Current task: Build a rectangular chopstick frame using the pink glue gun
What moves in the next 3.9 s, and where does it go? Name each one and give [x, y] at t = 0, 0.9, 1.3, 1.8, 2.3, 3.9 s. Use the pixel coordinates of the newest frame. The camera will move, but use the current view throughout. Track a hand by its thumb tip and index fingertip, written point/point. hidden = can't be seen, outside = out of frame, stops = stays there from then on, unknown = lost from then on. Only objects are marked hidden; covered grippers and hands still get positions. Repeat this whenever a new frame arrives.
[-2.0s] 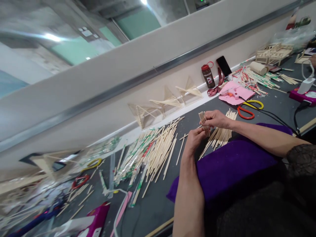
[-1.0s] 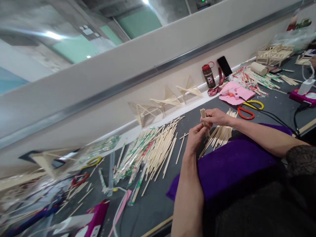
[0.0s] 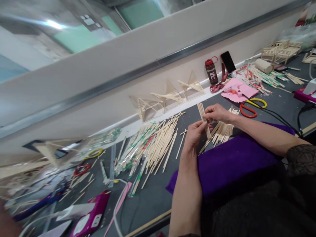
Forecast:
small bundle of wooden chopsticks: [204, 120] [182, 117] [182, 117] [203, 117] [212, 113] [172, 113]
pile of bare wooden chopsticks: [221, 130] [218, 132] [214, 131] [214, 140] [218, 140] [218, 140]
left hand: [210, 123]/[209, 125] [189, 117]/[189, 117] [189, 117]/[189, 117] [208, 117]/[208, 117] [215, 118]/[221, 115] [180, 116]/[182, 113]
right hand: [203, 118]/[206, 119] [229, 130]/[217, 125] [221, 130]/[215, 126] [223, 140]/[218, 134] unknown

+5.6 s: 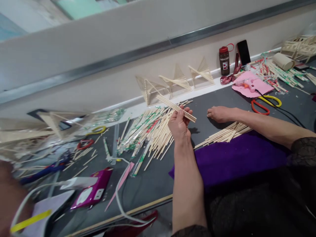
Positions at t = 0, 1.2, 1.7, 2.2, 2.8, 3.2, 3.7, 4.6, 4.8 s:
small bundle of wooden chopsticks: [176, 109] [180, 107] [193, 110] [195, 109] [194, 106] [199, 104] [206, 108] [212, 106] [211, 105]
left hand: [183, 108]/[182, 107] [186, 107]/[185, 107] [198, 109]/[197, 109] [200, 108]/[199, 109] [199, 108]/[200, 107] [204, 106]/[204, 106] [212, 108]/[210, 109] [217, 110]/[218, 112] [216, 111]/[218, 113]
right hand: [214, 118]/[211, 121] [201, 116]/[201, 117] [208, 115]/[207, 117] [218, 112]/[216, 109] [222, 100]/[220, 100] [238, 89]/[234, 89] [246, 83]/[242, 78] [213, 109]/[214, 111] [212, 109]/[213, 112]

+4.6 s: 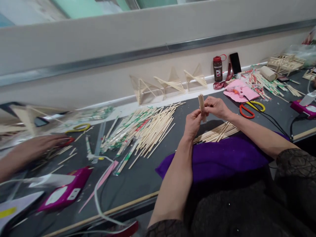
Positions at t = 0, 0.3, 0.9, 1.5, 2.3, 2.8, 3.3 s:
small bundle of wooden chopsticks: [202, 108] [201, 107] [200, 107] [190, 108] [194, 108] [199, 110] [202, 103]
left hand: [207, 112]/[208, 114] [206, 113]/[208, 115] [205, 112]/[206, 113] [195, 108]/[195, 108] [198, 109]/[200, 108] [202, 109]/[204, 108] [203, 103]/[206, 100]
right hand: [203, 111]/[204, 113] [203, 111]/[203, 114] [201, 111]/[202, 113] [202, 117]/[207, 123] [210, 116]/[210, 119] [212, 117]/[211, 119] [214, 114]/[215, 114]

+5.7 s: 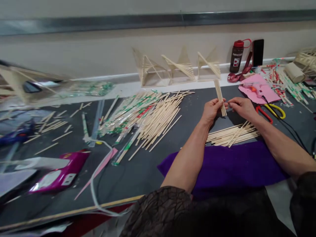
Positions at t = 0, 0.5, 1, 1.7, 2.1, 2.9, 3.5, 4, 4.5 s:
small bundle of wooden chopsticks: [220, 97] [227, 99] [229, 100] hidden hidden hidden hidden hidden hidden
wooden chopstick: hidden hidden hidden [219, 97] [224, 104] [228, 119] stops
wooden chopstick: hidden hidden hidden [219, 97] [225, 105] [229, 112] [229, 112] [229, 112] [233, 108]
wooden chopstick: hidden hidden hidden [240, 94] [238, 95] [233, 96] [224, 95] [216, 97] [216, 98]
wooden chopstick: hidden hidden hidden [242, 94] [240, 96] [234, 96] [232, 99] [235, 97] [237, 95]
left hand: [225, 99]/[225, 100] [229, 104]/[230, 106] [230, 105]/[231, 107] [214, 105]/[217, 103] [215, 108]/[217, 106] [231, 107]/[228, 106] [219, 102]/[219, 102] [209, 99]/[210, 101] [215, 111]/[215, 112]
right hand: [230, 104]/[227, 106] [229, 102]/[228, 98] [231, 99]/[233, 101] [239, 90]/[244, 94] [237, 93]/[240, 96] [230, 95]/[231, 97] [231, 95]/[233, 99] [234, 92]/[237, 97] [238, 90]/[240, 94]

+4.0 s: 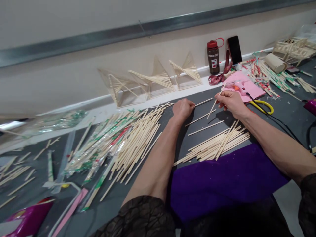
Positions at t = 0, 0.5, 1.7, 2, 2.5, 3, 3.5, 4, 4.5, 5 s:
wooden chopstick: [200, 118] [208, 118] [203, 130] [205, 124] [220, 104] [219, 108] stops
wooden chopstick: [216, 101] [220, 99] [184, 115] [184, 115] [186, 120] [188, 121] stops
left hand: [193, 107]/[195, 108] [200, 120]/[201, 120] [188, 116]/[186, 114] [188, 119]/[185, 118] [188, 122]/[186, 115] [188, 123]/[188, 116] [188, 123]/[188, 118] [186, 125]/[189, 121] stops
right hand: [215, 96]/[219, 101] [218, 93]/[221, 97] [213, 122]/[211, 125] [216, 118]/[213, 121] [225, 107]/[223, 105] [224, 110]/[221, 107] unknown

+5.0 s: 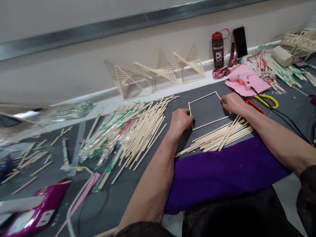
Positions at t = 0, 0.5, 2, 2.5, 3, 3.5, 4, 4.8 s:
wooden chopstick: [222, 101] [223, 102] [222, 101] [222, 101] [223, 101] [215, 94] [209, 104] [204, 104]
right hand: [225, 104]/[222, 103] [225, 104]/[222, 104] [221, 103]/[221, 102] [218, 121]/[216, 122] [226, 103]/[226, 102] [220, 101]/[220, 104] [208, 110]/[214, 111] [208, 112]/[210, 117]

